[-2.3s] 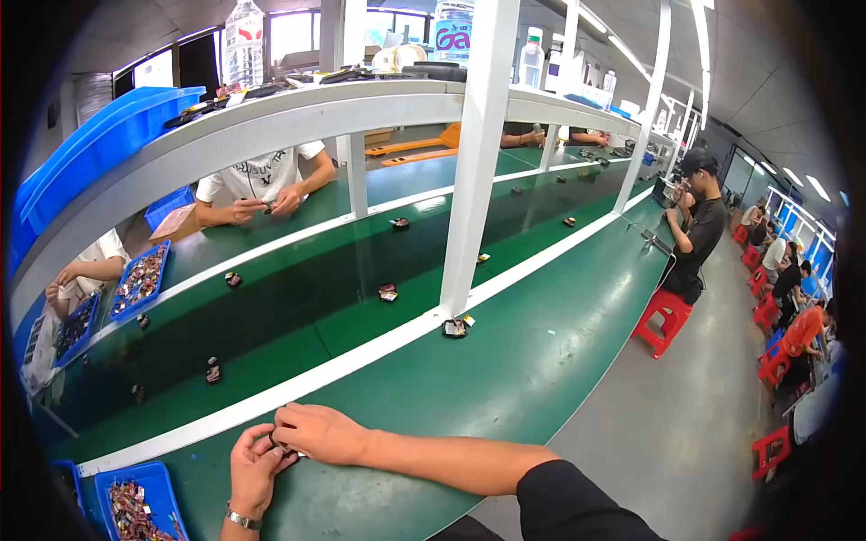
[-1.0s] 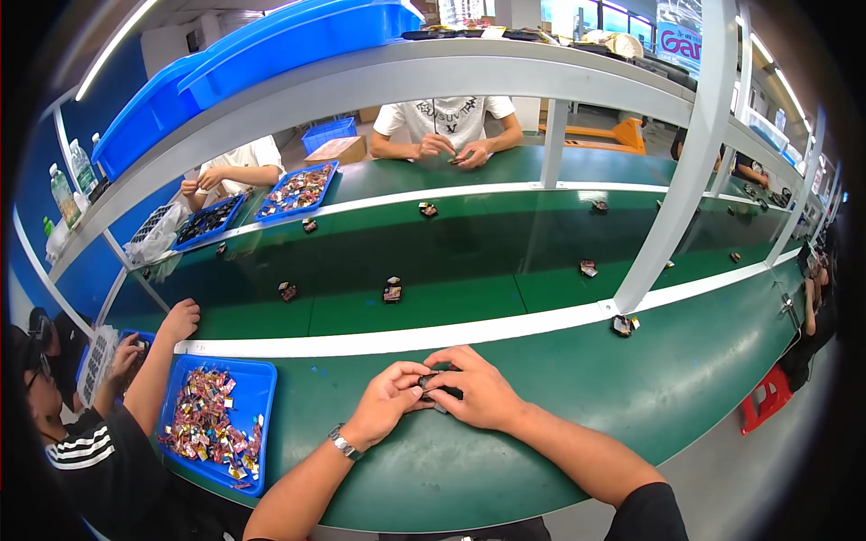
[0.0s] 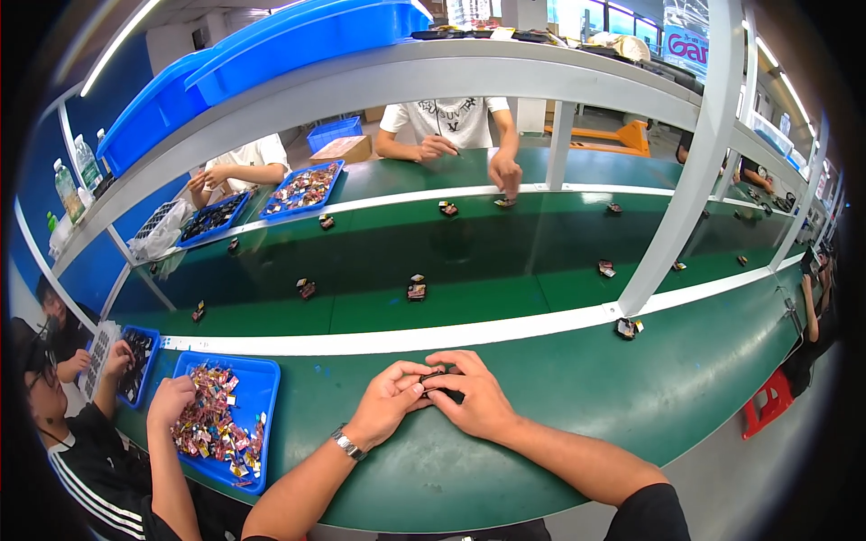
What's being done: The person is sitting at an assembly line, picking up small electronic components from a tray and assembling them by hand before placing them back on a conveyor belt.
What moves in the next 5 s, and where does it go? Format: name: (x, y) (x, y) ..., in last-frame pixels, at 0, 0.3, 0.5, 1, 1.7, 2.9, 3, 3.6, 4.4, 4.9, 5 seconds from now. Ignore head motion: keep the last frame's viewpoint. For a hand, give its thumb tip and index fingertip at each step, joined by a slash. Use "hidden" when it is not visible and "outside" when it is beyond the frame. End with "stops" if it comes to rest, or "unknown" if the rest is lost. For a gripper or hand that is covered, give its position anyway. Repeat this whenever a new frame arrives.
small black electronic module: (434, 383) (433, 383) (430, 383) (431, 380) (433, 381) (476, 326) (513, 283) (545, 272) stops
small black electronic module: (417, 288) (417, 288) (417, 288) (417, 288) (417, 288) (417, 288) (417, 288) (476, 281) (430, 396) (457, 385) (452, 387)
left hand: (420, 384)/(428, 371) (419, 383)/(425, 370) (417, 383)/(423, 370) (421, 381)/(424, 368) (424, 380)/(430, 366) (416, 374)/(415, 348) (422, 377)/(424, 352) (427, 379)/(435, 366) (426, 383)/(436, 362) (423, 393)/(429, 371) (421, 399)/(424, 373)
right hand: (435, 392)/(429, 382) (436, 392)/(430, 381) (437, 392)/(432, 383) (436, 394)/(428, 382) (440, 387)/(434, 377) (474, 322)/(474, 306) (508, 286)/(512, 269) (474, 289)/(497, 268) (453, 396)/(444, 377) (442, 402)/(440, 392) (436, 400)/(437, 393)

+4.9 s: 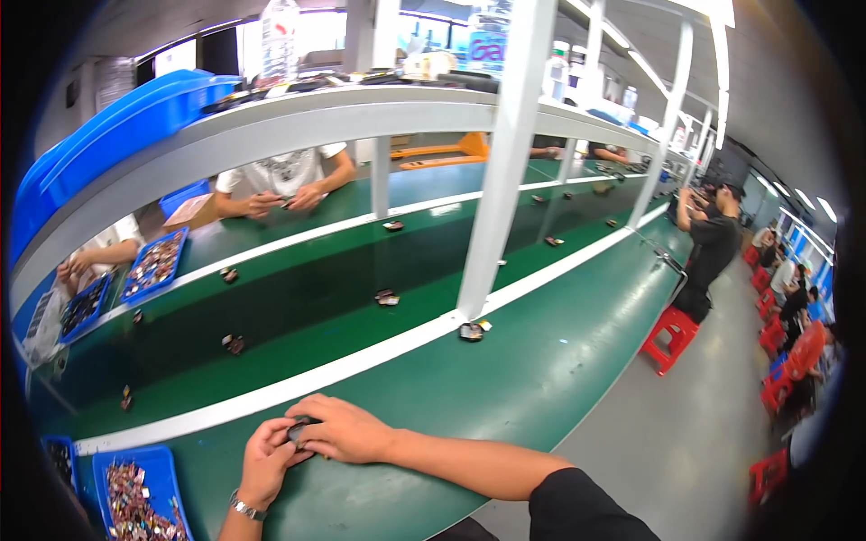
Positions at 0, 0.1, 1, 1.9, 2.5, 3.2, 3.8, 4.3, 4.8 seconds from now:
small black electronic module: (300, 431) (300, 434) (308, 438) (297, 427) (287, 432) (279, 436) (296, 423) stops
right hand: (312, 449)/(307, 440) (306, 448)/(305, 442) (304, 450)/(306, 449) (313, 446)/(303, 435) (307, 449)/(297, 439) (307, 450)/(295, 442) (299, 440)/(291, 430) (304, 445)/(296, 432) (319, 441)/(308, 430)

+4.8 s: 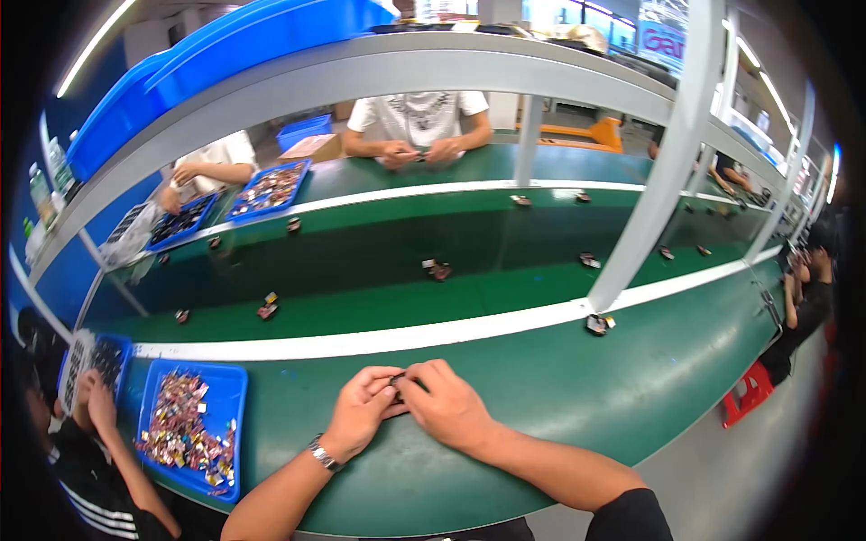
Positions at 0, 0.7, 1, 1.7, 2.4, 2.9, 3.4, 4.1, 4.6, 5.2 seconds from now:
small black electronic module: (399, 387) (357, 392) (349, 394) (355, 405) (370, 397) (379, 322) (407, 293) stops
small black electronic module: (437, 269) (437, 269) (437, 269) (437, 269) (437, 269) (437, 269) (484, 262) (386, 420) (376, 414) (379, 403)
left hand: (390, 387)/(394, 370) (385, 388)/(392, 372) (387, 388)/(391, 374) (389, 391)/(392, 375) (391, 392)/(396, 375) (371, 377)/(366, 345) (384, 389)/(390, 367) (378, 383)/(400, 389) (389, 391)/(403, 371) (391, 400)/(402, 378)
right hand: (410, 399)/(404, 387) (403, 393)/(395, 385) (403, 393)/(399, 386) (400, 390)/(399, 381) (402, 396)/(399, 387) (404, 324)/(405, 302) (491, 274)/(515, 251) (423, 420)/(407, 369) (422, 413)/(401, 389) (410, 408)/(407, 400)

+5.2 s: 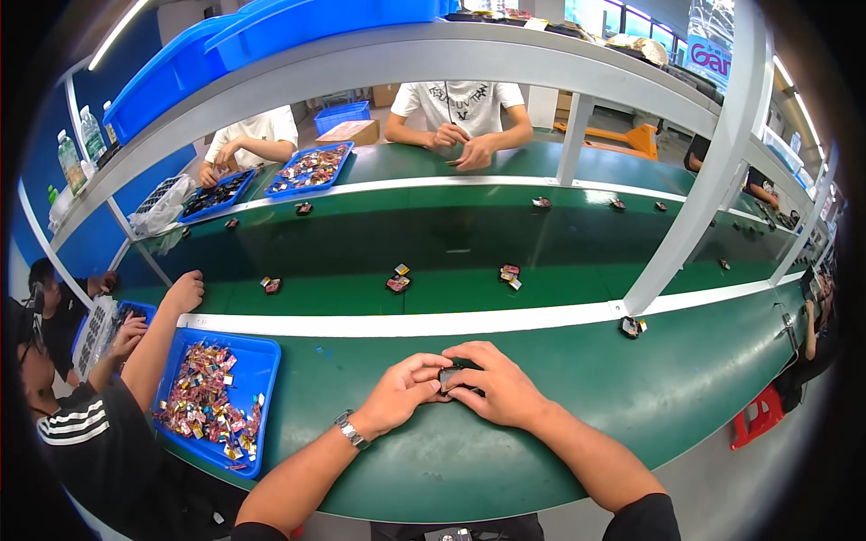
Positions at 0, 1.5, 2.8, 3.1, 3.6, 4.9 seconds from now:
small black electronic module: (451, 380) (450, 383) (479, 366) (470, 367) (453, 371) (447, 365)
right hand: (456, 394)/(454, 386) (454, 397)/(447, 381) (449, 393)/(443, 377) (452, 388)/(450, 375) (459, 384)/(456, 373) (445, 385)/(444, 365)

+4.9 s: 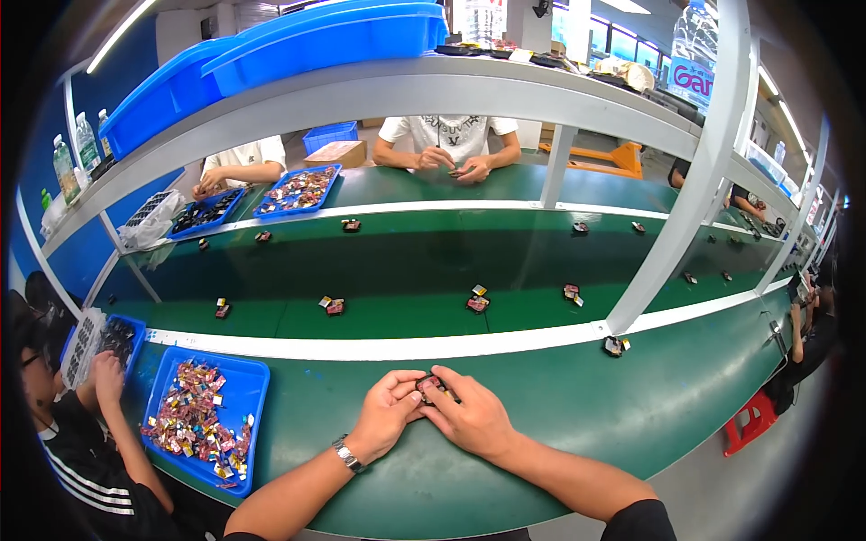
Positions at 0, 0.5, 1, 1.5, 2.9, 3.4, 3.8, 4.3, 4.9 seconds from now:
small black electronic module: (430, 390) (518, 302) hidden hidden (608, 293) stops
small black electronic module: (478, 302) (478, 302) (499, 303) (499, 310) (435, 417) (427, 405) stops
left hand: (418, 394)/(423, 375) (422, 396)/(428, 372) (422, 398)/(431, 380) (415, 391)/(423, 376) (418, 403)/(424, 401) (416, 397)/(427, 384) (419, 406)/(429, 386) (419, 409)/(429, 388) (413, 402)/(422, 386)
right hand: (430, 407)/(429, 388) (504, 306)/(523, 287) (495, 311)/(507, 286) (491, 321)/(501, 289) (439, 398)/(434, 386) (444, 410)/(435, 400) (437, 414)/(435, 407) (436, 418)/(430, 410) (430, 410)/(426, 401)

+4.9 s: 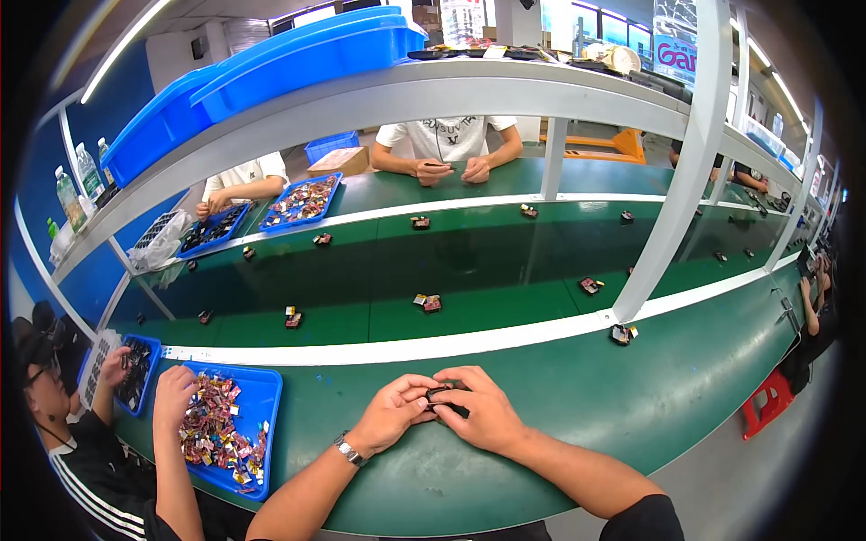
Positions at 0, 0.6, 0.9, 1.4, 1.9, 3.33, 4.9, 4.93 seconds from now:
small black electronic module: (441, 399) (422, 395) (428, 390) (424, 389) (427, 390) (441, 395) (467, 304) (467, 304)
small black electronic module: (429, 303) (429, 303) (429, 303) (429, 303) (429, 303) (429, 303) (524, 294) (529, 294)
left hand: (426, 400)/(434, 384) (414, 400)/(415, 384) (417, 394)/(417, 380) (414, 394)/(419, 377) (415, 397)/(420, 379) (431, 399)/(439, 383) (428, 392)/(435, 376) (429, 392)/(435, 377)
right hand: (442, 407)/(437, 399) (432, 409)/(425, 397) (434, 407)/(426, 398) (433, 405)/(428, 400) (433, 406)/(427, 401) (449, 404)/(443, 393) (520, 303)/(542, 284) (519, 303)/(541, 284)

